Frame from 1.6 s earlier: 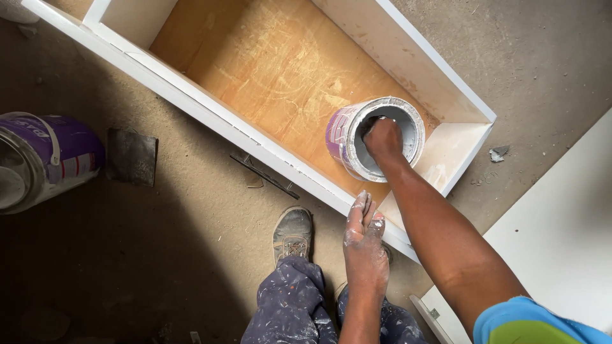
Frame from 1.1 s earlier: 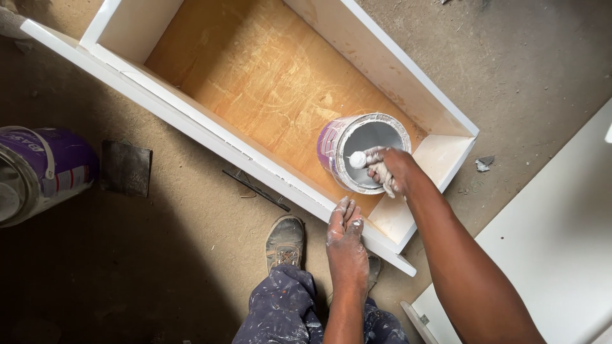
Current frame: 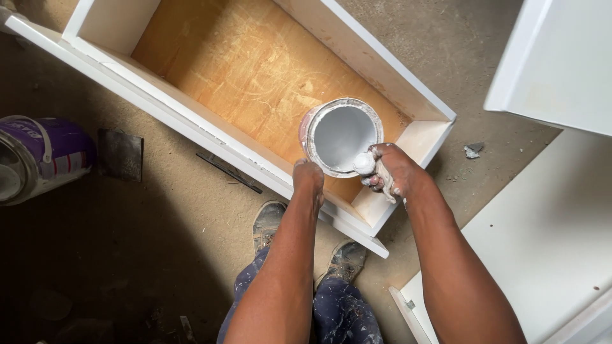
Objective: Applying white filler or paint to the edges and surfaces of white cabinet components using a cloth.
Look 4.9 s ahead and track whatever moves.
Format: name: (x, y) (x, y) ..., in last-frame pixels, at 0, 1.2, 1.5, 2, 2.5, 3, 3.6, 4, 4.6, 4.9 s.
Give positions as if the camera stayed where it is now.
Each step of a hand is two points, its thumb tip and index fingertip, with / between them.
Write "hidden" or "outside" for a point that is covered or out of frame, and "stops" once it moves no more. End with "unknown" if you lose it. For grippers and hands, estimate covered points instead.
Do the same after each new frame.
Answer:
open purple can of white paint: (341, 138) outside hidden hidden hidden hidden hidden outside outside outside
paint-soaked white cloth: (375, 172) outside hidden hidden hidden outside outside outside outside outside
left hand: (312, 166)/(304, 157) outside unknown
right hand: (365, 157)/(363, 162) outside unknown

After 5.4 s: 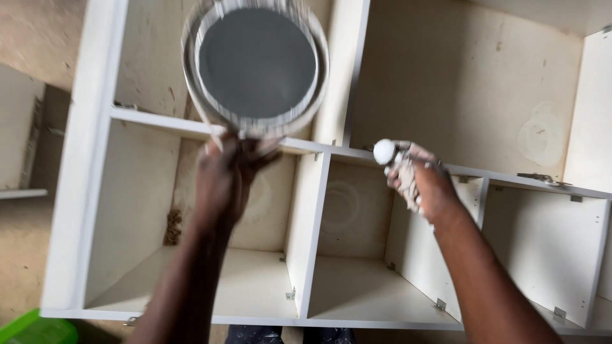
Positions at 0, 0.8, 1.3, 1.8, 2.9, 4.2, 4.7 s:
open purple can of white paint: (256, 65) (285, 70) (267, 68) (262, 62) (252, 42) hidden (186, 268)
paint-soaked white cloth: (398, 168) (356, 142) (350, 153) (366, 29) outside (300, 144) (337, 147)
left hand: (245, 145)/(249, 127) (273, 97)/(279, 93) (259, 97)/(261, 91) (259, 97)/(265, 91) (252, 98)/(258, 95) unknown
right hand: (398, 152)/(388, 145) (352, 137)/(352, 138) (350, 151)/(347, 149) (366, 34)/(361, 32) outside (301, 144)/(305, 138) (340, 145)/(340, 143)

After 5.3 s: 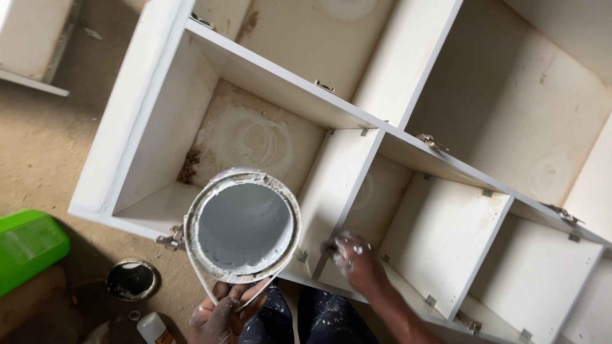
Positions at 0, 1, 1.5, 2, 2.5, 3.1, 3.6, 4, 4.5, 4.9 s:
open purple can of white paint: (243, 226) outside hidden hidden hidden hidden hidden hidden hidden hidden
left hand: (236, 294)/(231, 294) outside unknown

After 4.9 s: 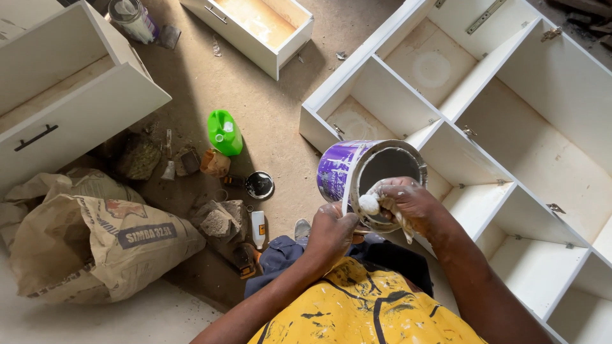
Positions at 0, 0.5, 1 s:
open purple can of white paint: (372, 183) (351, 128) (310, 67)
paint-soaked white cloth: (382, 207) (405, 152) (380, 80)
left hand: (357, 218)/(363, 211) (336, 157)/(341, 158) (304, 91)/(308, 87)
right hand: (375, 192)/(369, 199) (404, 136)/(393, 138) (381, 75)/(375, 75)

